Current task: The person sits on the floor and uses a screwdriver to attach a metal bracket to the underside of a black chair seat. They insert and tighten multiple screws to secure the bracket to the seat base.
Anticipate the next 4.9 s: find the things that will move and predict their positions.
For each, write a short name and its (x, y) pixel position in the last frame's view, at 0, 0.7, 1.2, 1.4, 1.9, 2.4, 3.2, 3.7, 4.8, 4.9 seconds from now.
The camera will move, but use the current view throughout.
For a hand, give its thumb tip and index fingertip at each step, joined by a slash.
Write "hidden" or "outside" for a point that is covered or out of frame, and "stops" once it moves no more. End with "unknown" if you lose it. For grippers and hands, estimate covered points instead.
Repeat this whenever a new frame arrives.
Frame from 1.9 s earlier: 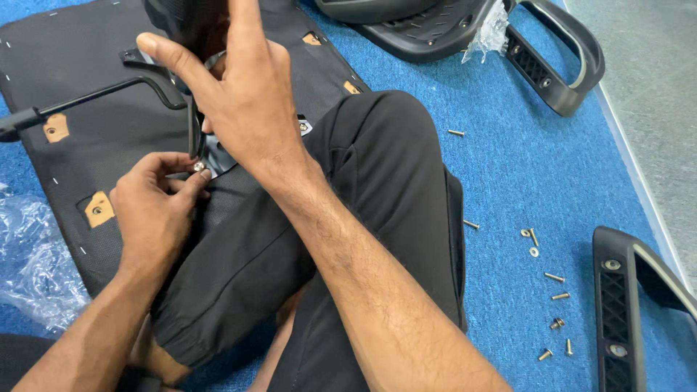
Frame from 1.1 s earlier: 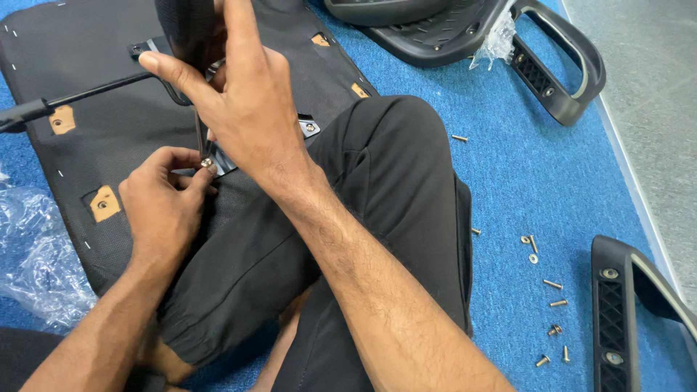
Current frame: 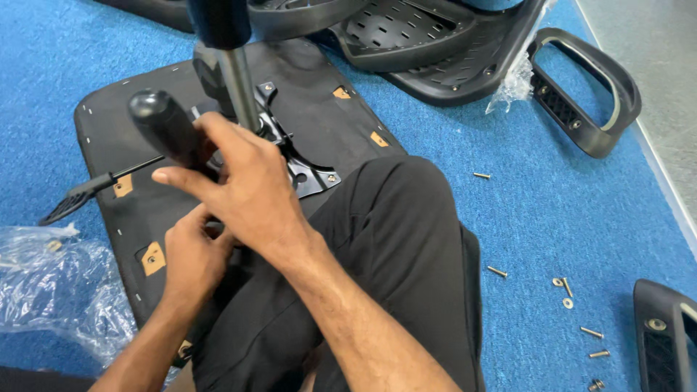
black-handled screwdriver: (192, 156) (190, 152) (182, 132) (188, 132) (180, 145) (198, 140) (185, 144) (199, 143) (185, 140) (188, 136)
silver screw: hidden hidden (239, 226) (225, 211) stops
left hand: (238, 225)/(229, 211) (228, 224)/(216, 213) (236, 215)/(222, 219) (234, 213)/(221, 215) (233, 214)/(219, 213) (228, 215)/(223, 208) (228, 212)/(222, 210) stops
right hand: (151, 177)/(198, 147) (149, 178)/(193, 159) (157, 158)/(173, 124) (186, 151)/(185, 111) (172, 159)/(175, 118) (187, 158)/(170, 118) (181, 155)/(168, 112) (173, 164)/(195, 118) (168, 149)/(171, 102) (175, 152)/(190, 110)

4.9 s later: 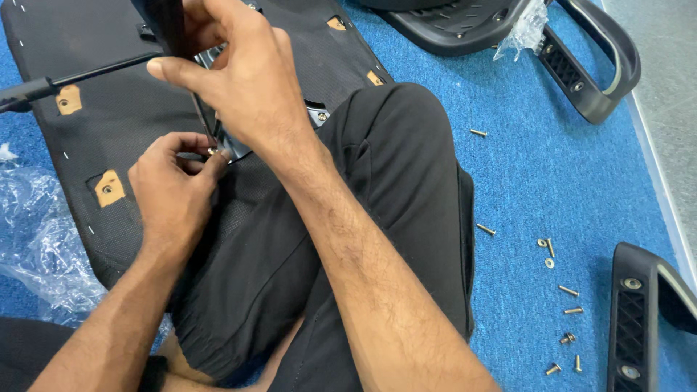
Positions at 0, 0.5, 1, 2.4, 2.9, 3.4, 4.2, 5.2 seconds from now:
black-handled screwdriver: (178, 49) (187, 53) (191, 62) (185, 51) (182, 53) (191, 58) (185, 60) (202, 42)
right hand: (161, 66)/(182, 15) (171, 67)/(174, 20) (160, 79)/(186, 14) (176, 60)/(168, 15) (173, 57)/(165, 21) (156, 66)/(186, 28) (154, 73)/(179, 19) (198, 42)/(188, 25)

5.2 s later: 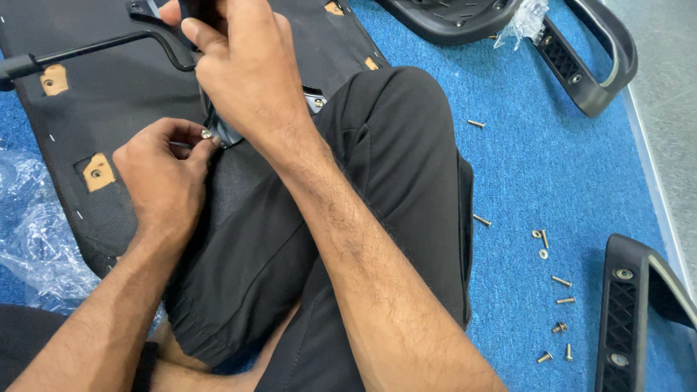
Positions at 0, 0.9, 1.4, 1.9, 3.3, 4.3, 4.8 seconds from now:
black-handled screwdriver: (196, 15) (166, 24) (182, 30) (178, 29) (181, 30) (174, 21) (172, 23)
right hand: (192, 15)/outside (156, 36)/outside (147, 42)/outside (136, 43)/(154, 3) (113, 55)/outside (137, 27)/outside (138, 39)/outside

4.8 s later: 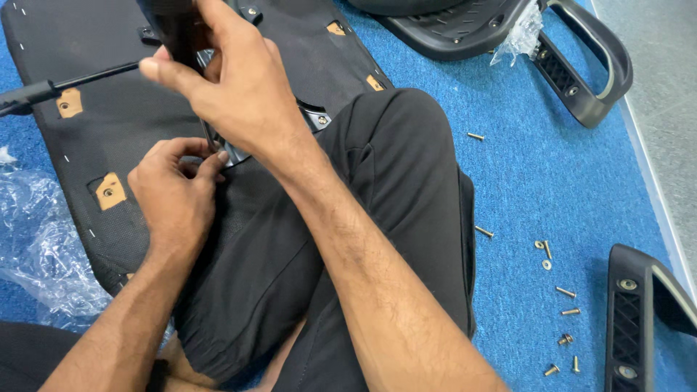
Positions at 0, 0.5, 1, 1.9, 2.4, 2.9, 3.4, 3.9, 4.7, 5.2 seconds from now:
black-handled screwdriver: (184, 54) (180, 59) (190, 61) (186, 56) (178, 70) (198, 64) (191, 62) (191, 55) (205, 62) (191, 63)
right hand: (152, 70)/(175, 13) (153, 77)/(179, 22) (157, 78)/(187, 25) (173, 66)/(167, 22) (153, 83)/(164, 15) (162, 79)/(197, 43) (157, 80)/(193, 40) (179, 65)/(186, 30) (152, 72)/(195, 34) (163, 80)/(186, 16)

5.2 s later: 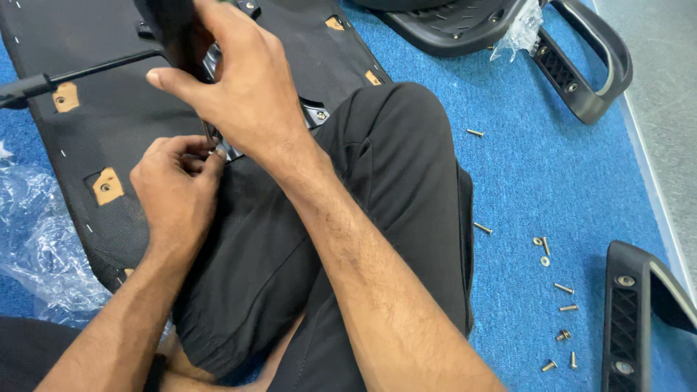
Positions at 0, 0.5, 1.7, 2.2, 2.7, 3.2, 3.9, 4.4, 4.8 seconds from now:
black-handled screwdriver: (187, 58) (180, 53) (187, 58) (201, 59) (190, 55) (194, 55) (201, 63) (187, 58) (193, 60)
right hand: (159, 76)/(182, 10) (153, 65)/(177, 8) (180, 84)/(178, 46) (157, 72)/(191, 35) (161, 69)/(187, 22) (163, 69)/(194, 29) (164, 73)/(203, 33) (146, 71)/(170, 20) (174, 72)/(173, 31)

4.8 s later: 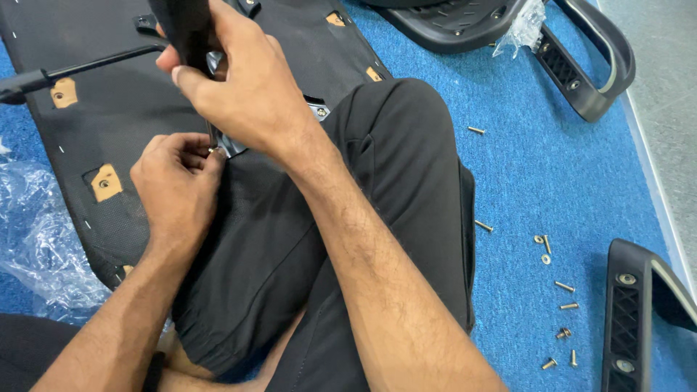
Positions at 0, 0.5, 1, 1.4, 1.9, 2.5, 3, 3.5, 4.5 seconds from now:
black-handled screwdriver: (194, 54) (205, 55) (203, 58) (197, 55) (189, 57) (209, 53) (183, 50) (181, 61) (179, 51)
right hand: (175, 67)/(175, 26) (171, 64)/(188, 29) (162, 62)/(189, 28) (170, 76)/(203, 27) (159, 68)/(190, 32) (147, 66)/(200, 57) (184, 64)/(184, 8) (185, 64)/(157, 22) (165, 63)/(176, 26)

